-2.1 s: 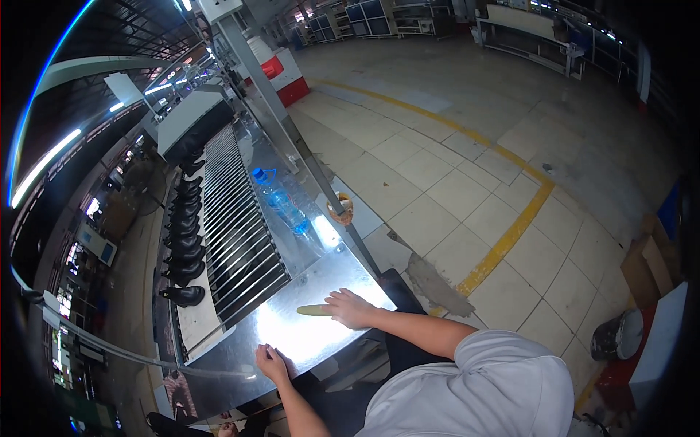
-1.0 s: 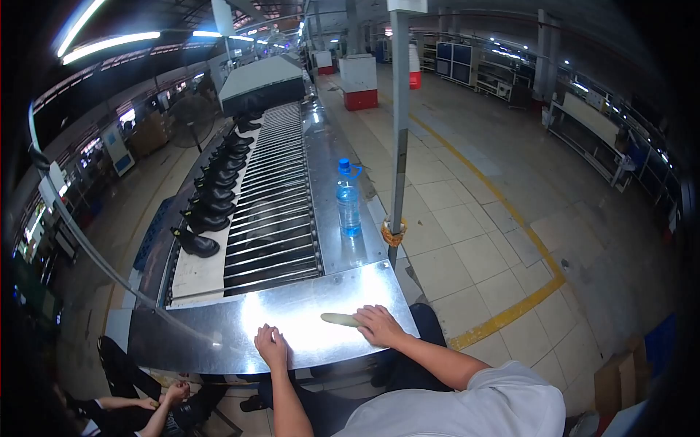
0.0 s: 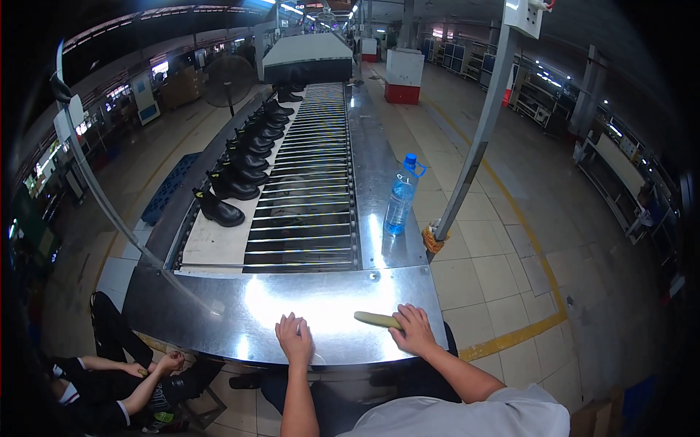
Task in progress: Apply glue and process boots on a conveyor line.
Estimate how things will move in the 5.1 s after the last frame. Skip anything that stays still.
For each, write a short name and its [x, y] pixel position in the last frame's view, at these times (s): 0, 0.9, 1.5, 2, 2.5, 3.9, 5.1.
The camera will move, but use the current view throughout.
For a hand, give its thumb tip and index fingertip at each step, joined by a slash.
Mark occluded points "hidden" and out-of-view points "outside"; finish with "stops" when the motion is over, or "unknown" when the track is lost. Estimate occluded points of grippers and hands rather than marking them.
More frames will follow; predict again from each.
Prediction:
olive-green tapered stick tool: [378, 320] [386, 314] [388, 305] [394, 304] [389, 306] hidden hidden
right hand: [392, 331]/[396, 315] [397, 324]/[400, 312] [398, 319]/[402, 307] [400, 317]/[402, 302] [406, 305]/[395, 308] unknown

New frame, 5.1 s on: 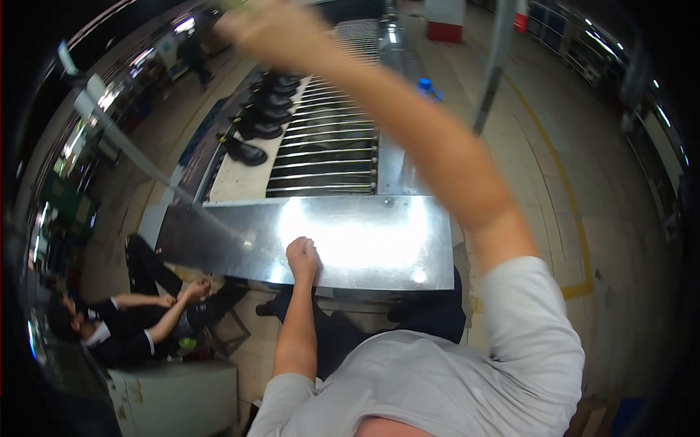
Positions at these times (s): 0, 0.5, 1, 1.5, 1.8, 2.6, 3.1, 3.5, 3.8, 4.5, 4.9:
olive-green tapered stick tool: hidden hidden hidden hidden [194, 185] [613, 156] [400, 190] [191, 242] [353, 247] [367, 255] [364, 251]
left hand: [310, 242]/[309, 241] [316, 243]/[315, 242] [321, 238]/[321, 235] [315, 240]/[314, 238] [313, 240]/[311, 238] [317, 238]/[316, 238] [342, 247]/[337, 238] [342, 254]/[334, 239] [345, 253]/[338, 240] [355, 241]/[347, 225] [353, 246]/[348, 231]

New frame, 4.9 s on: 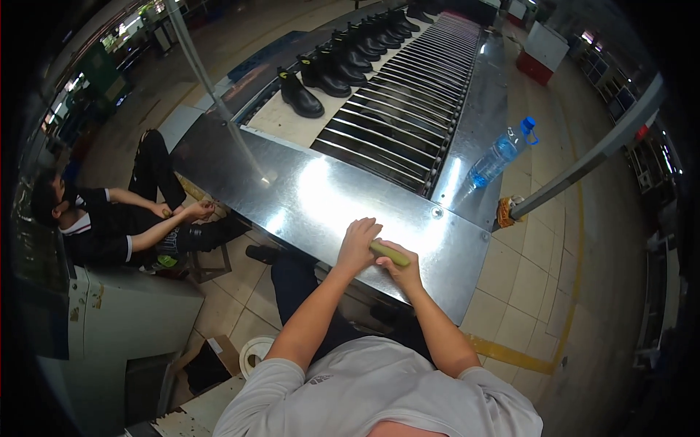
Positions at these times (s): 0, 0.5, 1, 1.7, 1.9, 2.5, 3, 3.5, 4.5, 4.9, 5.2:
olive-green tapered stick tool: [388, 252] [383, 252] [377, 250] [381, 249] [373, 265] [446, 256] [427, 239] [423, 248] [420, 246] [421, 247] [415, 248]
left hand: [378, 242]/[381, 225] [374, 244]/[377, 228] [372, 244]/[372, 230] [371, 245]/[371, 217] [373, 242]/[376, 215] [373, 240]/[374, 232] [373, 239]/[374, 232] [379, 239]/[380, 230] [376, 239]/[377, 233] [391, 288]/[396, 280] [387, 348]/[400, 349]
right hand: [376, 258]/[381, 243] [371, 259]/[378, 238] [370, 256]/[372, 250] [374, 257]/[374, 244] [367, 265]/[376, 243] [435, 250]/[447, 238] [419, 237]/[427, 223] [420, 242]/[424, 232] stops

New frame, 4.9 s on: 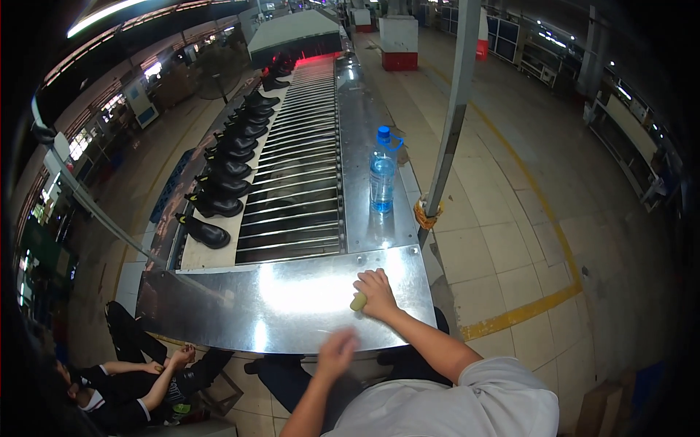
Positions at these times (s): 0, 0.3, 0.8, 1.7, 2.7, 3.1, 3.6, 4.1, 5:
black ankle boot: [205, 232] [205, 232] [205, 232] [205, 232] [205, 232] [205, 232] [205, 232] [197, 235] [261, 308]
left hand: [353, 347]/[354, 338] [377, 395]/[391, 389] [374, 394]/[381, 387] [364, 416]/[360, 415] [352, 381]/[347, 374] [269, 369]/[262, 366] [208, 260]/[195, 265] [225, 241]/[195, 244] [243, 322]/[265, 296]

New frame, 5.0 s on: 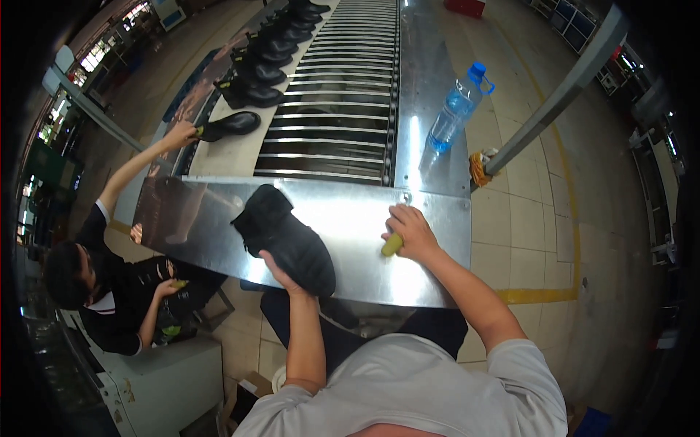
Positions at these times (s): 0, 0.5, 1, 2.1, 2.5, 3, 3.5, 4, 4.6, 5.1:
olive-green tapered stick tool: [395, 243] [395, 240] [396, 238] [430, 275] [430, 269] [425, 269] [424, 271] [425, 271] [411, 258] [392, 241]
black ankle boot: [287, 240] [325, 238] [324, 238] [358, 239] [330, 257] [329, 256] [328, 256] [327, 259] [339, 268] [334, 276]
left hand: [260, 251]/[291, 222] [313, 240]/[321, 243] [313, 238]/[319, 238] [366, 225]/[341, 210] [320, 254]/[322, 244] [320, 254]/[321, 245] [321, 257]/[320, 246] [319, 256]/[318, 244] [332, 281]/[324, 263] [330, 293]/[317, 269]
right hand: [386, 237]/[393, 227] [387, 233]/[393, 223] [387, 232]/[393, 220] [424, 251]/[422, 243] [427, 241]/[424, 237] [418, 245]/[417, 238] [413, 249]/[414, 239] [414, 250]/[415, 240] [410, 227]/[405, 223] [395, 205]/[391, 207]

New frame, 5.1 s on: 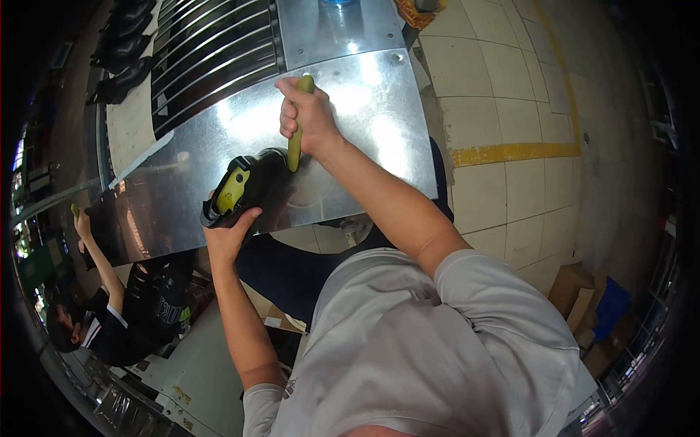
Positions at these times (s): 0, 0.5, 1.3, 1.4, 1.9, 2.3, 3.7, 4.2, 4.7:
olive-green tapered stick tool: [299, 123] [304, 131] [263, 169] [255, 171] [252, 168] [244, 164] [223, 163] [251, 211] [392, 140]
black ankle boot: [249, 191] [254, 193] [251, 249] [251, 250] [252, 248] [259, 251] [235, 245] [230, 239] [306, 193]
left hand: [258, 210]/[236, 192] [267, 211]/[239, 181] [262, 265]/[232, 260] [264, 265]/[229, 261] [270, 260]/[232, 252] [274, 261]/[241, 252] [234, 240]/[225, 238] [223, 231]/[215, 227] [300, 223]/[301, 192]
right hand: [281, 83]/[282, 87] [288, 92]/[290, 93] [235, 142]/[240, 149] [227, 139]/[235, 151] [224, 143]/[237, 154] [222, 132]/[233, 144] [197, 161]/[211, 173] [228, 210]/[234, 216] [381, 108]/[371, 124]

